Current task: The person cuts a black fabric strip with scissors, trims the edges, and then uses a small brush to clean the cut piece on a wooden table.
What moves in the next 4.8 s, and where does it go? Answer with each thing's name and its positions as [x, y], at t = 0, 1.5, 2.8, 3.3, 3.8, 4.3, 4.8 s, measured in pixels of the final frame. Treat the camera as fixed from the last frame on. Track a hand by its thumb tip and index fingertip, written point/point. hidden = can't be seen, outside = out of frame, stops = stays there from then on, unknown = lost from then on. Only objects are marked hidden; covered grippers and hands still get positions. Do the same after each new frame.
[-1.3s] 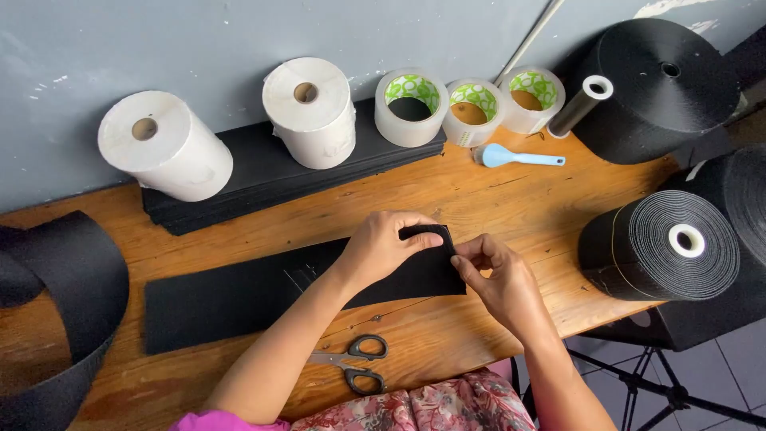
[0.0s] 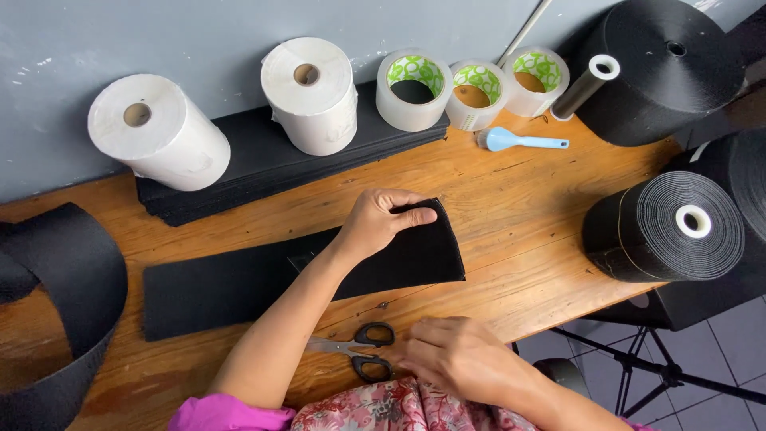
flat black fabric strip: [299, 271] [286, 279] stops
black-handled scissors: [348, 348] [486, 269] [457, 276] [461, 279] [463, 281] [466, 282] [469, 283]
left hand: [434, 217]/[438, 204] [439, 230]/[438, 227] [446, 242]/[406, 251] [447, 244]/[401, 247] [448, 246]/[400, 247] [449, 248]/[418, 258] [448, 248]/[422, 258]
right hand: [400, 363]/[408, 356] [477, 306]/[471, 294] [468, 317]/[445, 272] [470, 319]/[451, 280] [470, 322]/[466, 313] [475, 326]/[464, 311] [475, 326]/[471, 315]

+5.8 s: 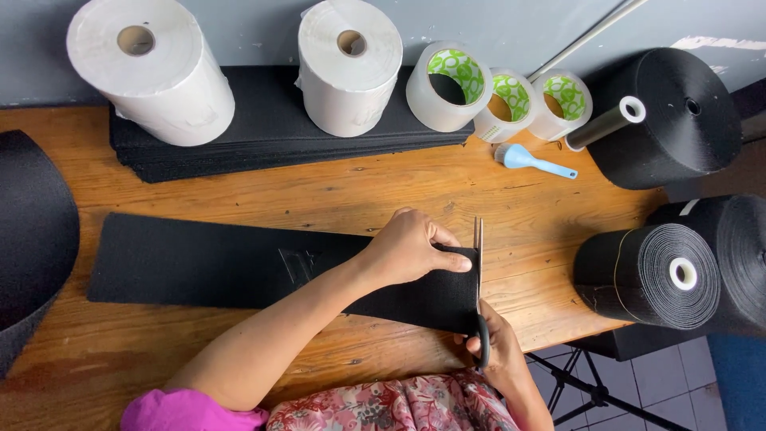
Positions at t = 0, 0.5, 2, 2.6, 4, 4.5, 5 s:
black-handled scissors: [479, 300] [486, 299] [491, 307] [514, 244] [504, 301] [496, 307] [491, 300]
left hand: [468, 266]/[425, 260] [467, 267]/[447, 272] [466, 258]/[465, 252] [467, 261]/[469, 254] [464, 248]/[455, 253] [468, 262]/[464, 261] [469, 267]/[458, 268]
right hand: [474, 345]/[459, 325] [490, 340]/[460, 308] [498, 348]/[485, 338] [480, 269]/[480, 263] [509, 348]/[487, 338] [495, 348]/[484, 338] [495, 342]/[484, 334]

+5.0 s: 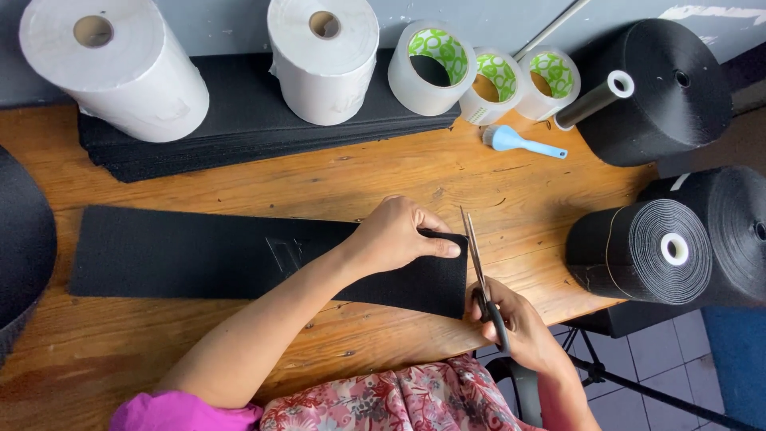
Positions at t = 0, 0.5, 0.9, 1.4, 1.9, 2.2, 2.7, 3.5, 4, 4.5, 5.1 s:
black-handled scissors: [482, 285] [467, 296] [462, 292] [459, 288] [462, 286] [464, 286] [463, 285] [475, 284] [471, 279] stops
left hand: [459, 253]/[447, 254] [455, 250]/[451, 245] [456, 249]/[414, 249] [455, 247]/[435, 252] [457, 246]/[413, 251] [456, 247]/[414, 249] [458, 247]/[409, 243] [455, 253]/[451, 245] [457, 256]/[451, 256] [457, 259]/[425, 264] [456, 260]/[443, 265]
right hand: [487, 327]/[477, 319] [477, 338]/[456, 327] [470, 332]/[450, 324] [468, 326]/[449, 323] [463, 324]/[455, 319] [462, 320]/[453, 312] [457, 320]/[448, 305] [472, 321]/[464, 307] [473, 323]/[473, 316] [478, 320]/[471, 314] [480, 325]/[476, 313]

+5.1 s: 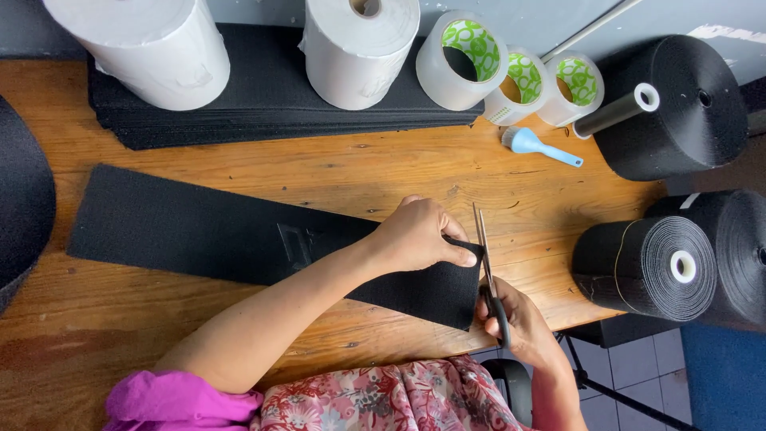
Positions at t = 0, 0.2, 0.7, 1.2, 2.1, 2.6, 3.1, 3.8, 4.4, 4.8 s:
flat black fabric strip: [283, 245] [283, 245] [283, 242] [283, 238] [290, 236] [311, 244] [301, 245] [279, 238] [306, 267] [321, 297]
black-handled scissors: [488, 275] [491, 277] [491, 281] [491, 291] [514, 241] [516, 251] [626, 301] stops
left hand: [475, 260]/[460, 263] [474, 261]/[464, 263] [471, 265]/[466, 261] [470, 273]/[462, 270] [473, 242]/[478, 232] [487, 224]/[487, 216] [484, 207]/[480, 198] [452, 158]/[449, 151] [420, 156]/[419, 139] [460, 206]/[488, 143]
right hand: [493, 327]/[485, 314] [490, 327]/[487, 313] [480, 324]/[503, 318] [483, 333]/[502, 322] [481, 267]/[491, 264] [480, 262]/[496, 255] [526, 283]/[500, 232] [451, 212]/[451, 225] [438, 210]/[448, 221] [443, 204]/[456, 206]

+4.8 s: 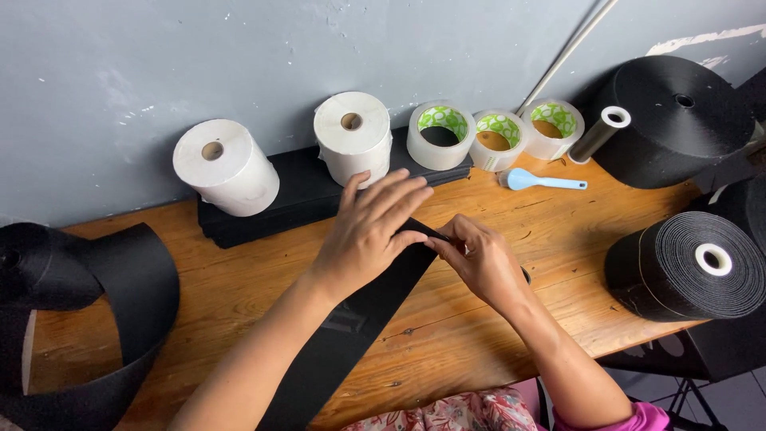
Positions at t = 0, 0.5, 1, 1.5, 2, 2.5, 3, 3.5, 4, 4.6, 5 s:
black-handled scissors: [524, 275] [524, 275] [524, 275] [491, 267] [472, 262] [477, 262] [475, 253] [438, 253] stops
left hand: [430, 239]/[432, 190] [433, 230]/[429, 226] [431, 231]/[428, 220] [432, 226]/[430, 225] [430, 226]/[429, 226] stops
right hand: [430, 242]/[441, 242] [431, 242]/[441, 242] [426, 242]/[438, 243] [442, 253]/[441, 248] [504, 286]/[513, 272] [502, 287]/[517, 278] [472, 286]/[475, 271] [445, 292]/[462, 274] [442, 291]/[456, 278] stops

